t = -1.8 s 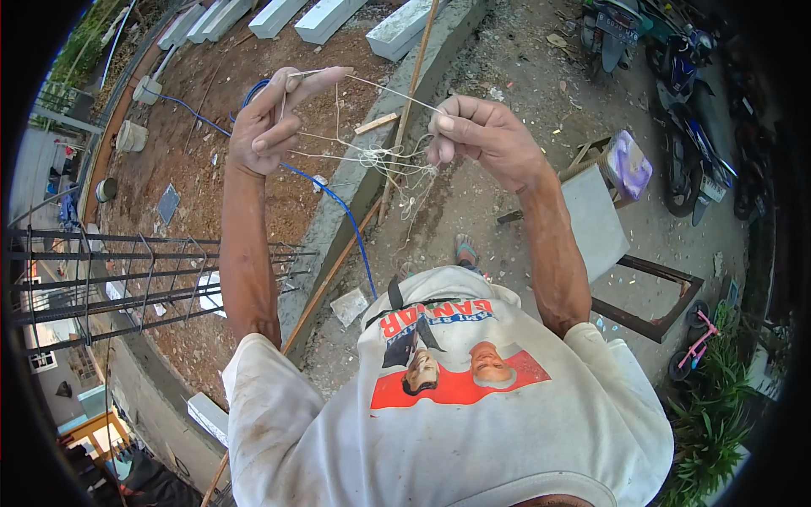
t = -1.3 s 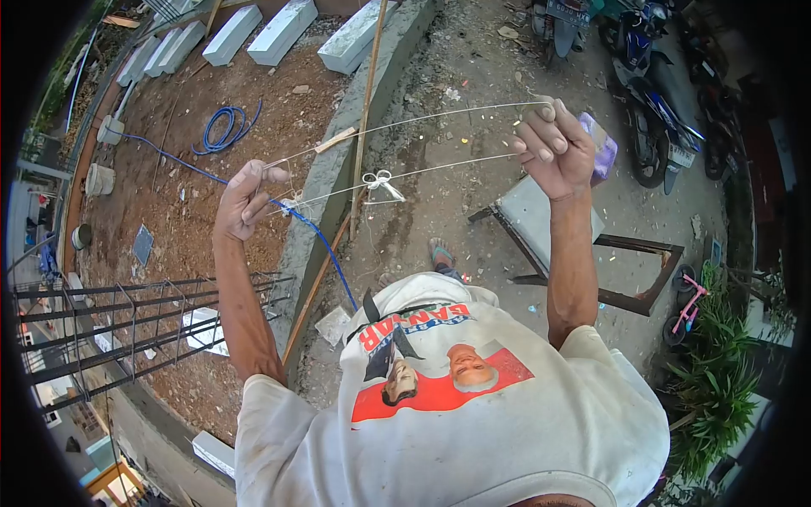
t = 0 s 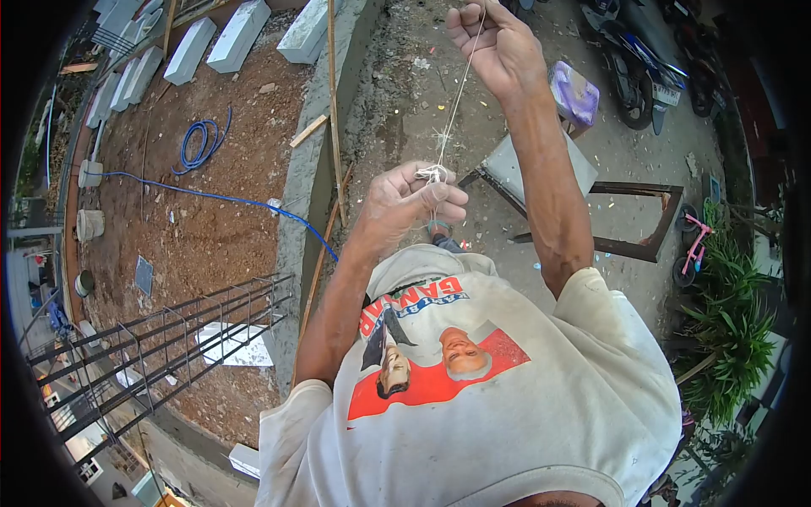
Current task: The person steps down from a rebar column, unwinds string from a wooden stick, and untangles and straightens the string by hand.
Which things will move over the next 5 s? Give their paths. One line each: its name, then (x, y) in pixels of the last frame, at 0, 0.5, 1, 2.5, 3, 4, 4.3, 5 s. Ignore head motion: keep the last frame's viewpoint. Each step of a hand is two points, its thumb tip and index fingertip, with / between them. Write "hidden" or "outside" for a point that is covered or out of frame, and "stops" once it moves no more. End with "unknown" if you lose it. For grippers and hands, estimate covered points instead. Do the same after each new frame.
tangled white string: (433, 172) (403, 161) (410, 156) (383, 168) (398, 173) (379, 174) (363, 151) (364, 178)
left hand: (449, 195)/(448, 184) (402, 164)/(420, 151) (404, 162)/(419, 165) (379, 179)/(386, 170) (337, 167)/(353, 166) (341, 163)/(348, 173) (305, 160)/(329, 135) (297, 177)/(309, 131)
right hand: outside/(486, 0) (431, 125)/(433, 118) (423, 151)/(424, 150) (395, 180)/(397, 169) (410, 155)/(409, 167) (472, 132)/(458, 130) (499, 111)/(482, 106) (533, 123)/(525, 124)

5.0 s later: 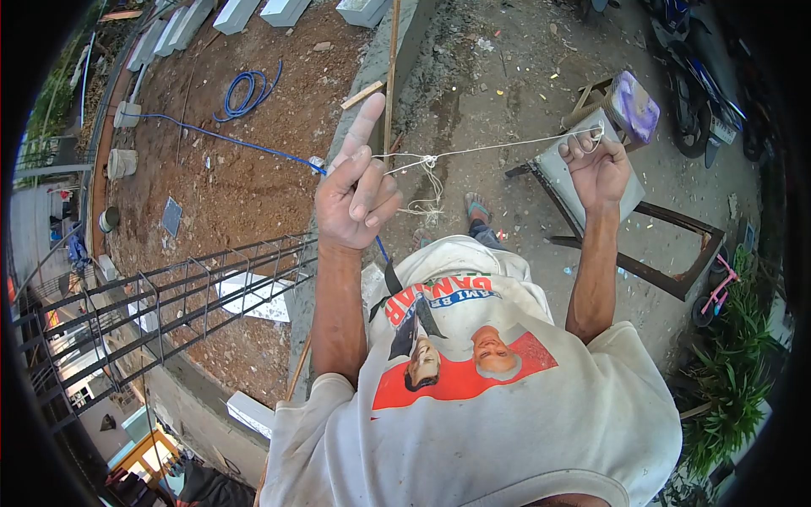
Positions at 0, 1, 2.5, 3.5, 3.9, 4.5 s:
tangled white string: (430, 164) (387, 140) (331, 185) (339, 147) (335, 178) (440, 82)
left hand: (360, 153)/(379, 103) (330, 149)/(324, 117) (317, 205)/(245, 98) (283, 169)/(210, 108) (313, 150)/(245, 70) (357, 152)/(340, 94)
right hand: (607, 140)/(599, 139) (593, 149)/(594, 151) (370, 149)/(358, 129) (596, 77)/(591, 79) (523, 119)/(527, 87) (460, 83)/(461, 73)

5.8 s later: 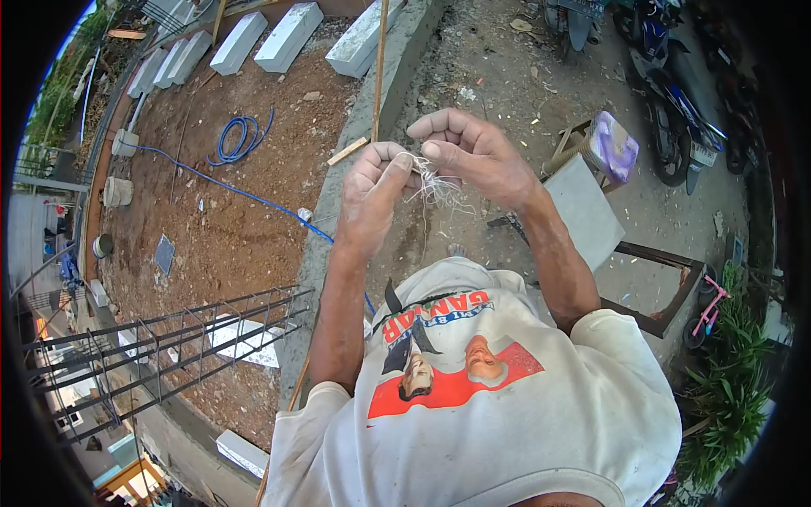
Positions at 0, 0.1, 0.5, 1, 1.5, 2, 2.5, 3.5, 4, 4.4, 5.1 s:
tangled white string: (430, 181) (430, 178) (425, 172) (409, 174) (415, 151) (464, 154) (347, 193) (351, 221) (340, 233) (330, 238) (352, 240)
left hand: (403, 157)/(408, 156) (402, 151)/(406, 149) (422, 160)/(411, 148) (377, 188)/(393, 152) (293, 187)/(292, 161) (266, 184)/(268, 172) (328, 173)/(322, 163) (348, 235)/(343, 215) (318, 244)/(325, 241) (323, 248)/(328, 243) (344, 249)/(340, 229)
right hand: (428, 147)/(417, 134) (430, 149)/(422, 133) (431, 167)/(423, 144) (497, 117)/(493, 112) (566, 129)/(561, 122) (611, 124)/(606, 118) (517, 127)/(512, 114) (361, 200)/(360, 195) (374, 184)/(371, 177) (345, 243)/(341, 231) (352, 222)/(357, 222)

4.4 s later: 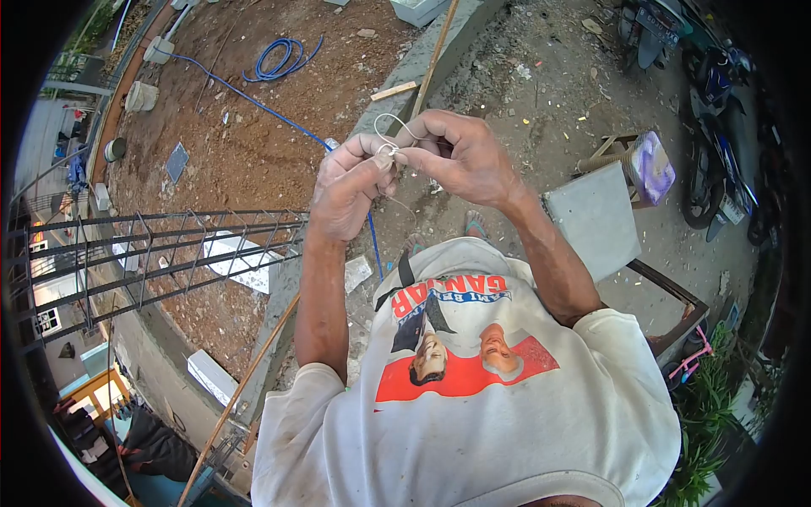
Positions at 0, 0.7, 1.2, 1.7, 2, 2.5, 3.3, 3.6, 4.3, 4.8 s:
tangled white string: (390, 147) (413, 156) (402, 143) (388, 136) (371, 141) (372, 143) (372, 127) (367, 131) (380, 146) (376, 141)
left hand: (380, 155)/(386, 153) (404, 162)/(402, 142) (391, 147)/(397, 145) (361, 141)/(369, 138) (336, 135)/(346, 131) (318, 135)/(328, 127) (344, 121)/(357, 124) (340, 126)/(352, 127) (338, 131)/(348, 131) (326, 129)/(336, 129)
right hand: (407, 157)/(405, 143) (419, 137)/(424, 139) (414, 142)/(413, 106) (426, 140)/(419, 114) (430, 136)/(429, 130) (504, 88)/(501, 87) (400, 145)/(404, 131) (399, 149)/(401, 139) (404, 153)/(404, 143) (431, 160)/(435, 153)

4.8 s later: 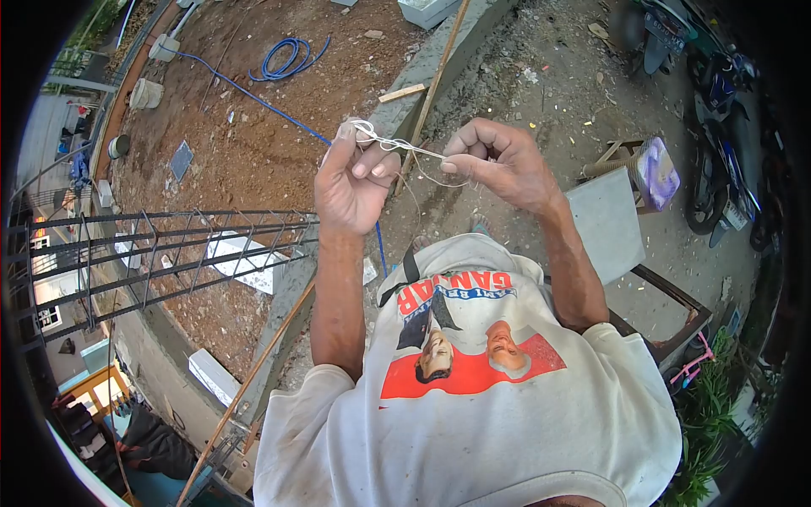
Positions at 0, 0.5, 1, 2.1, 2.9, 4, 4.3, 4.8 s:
tangled white string: (395, 144) (396, 145) (386, 132) (417, 132) (466, 133) (472, 135) (512, 168) (545, 155)
left hand: (344, 130)/(354, 131) (365, 121)/(372, 121) (378, 127)/(372, 121) (332, 118)/(335, 119) (296, 128)/(299, 129) (270, 116)/(271, 114) (369, 114)/(369, 114) (376, 107)/(362, 125)
right hand: (451, 165)/(454, 158) (418, 147)/(418, 132) (406, 154)/(409, 145) (547, 165)/(542, 160) (724, 229)/(729, 214) (748, 254)/(745, 250) (744, 218)/(740, 204) (733, 209)/(732, 206)

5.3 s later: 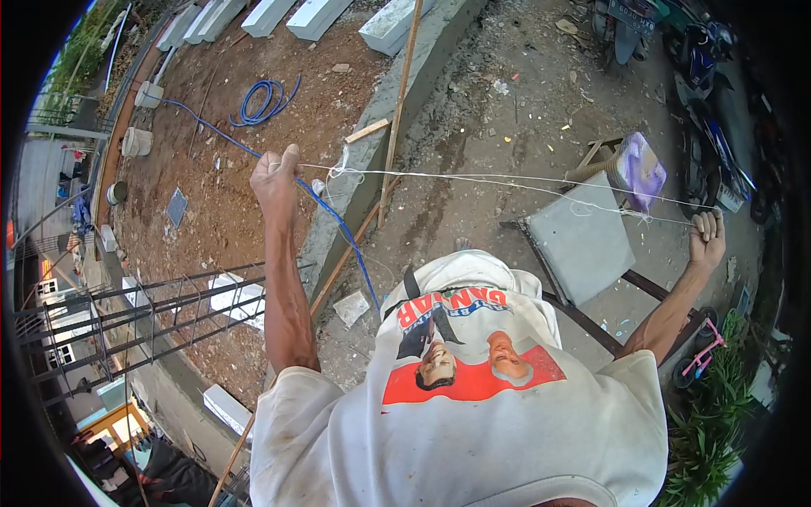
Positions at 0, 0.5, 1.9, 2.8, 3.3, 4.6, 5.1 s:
tangled white string: (482, 179) (673, 160) outside outside outside outside outside
left hand: (291, 152)/(286, 171) (620, 134)/(600, 89) outside (616, 8)/(616, 15) outside outside outside
right hand: (718, 215)/(718, 218) (660, 89)/(643, 91) (734, 73)/(733, 73) unknown

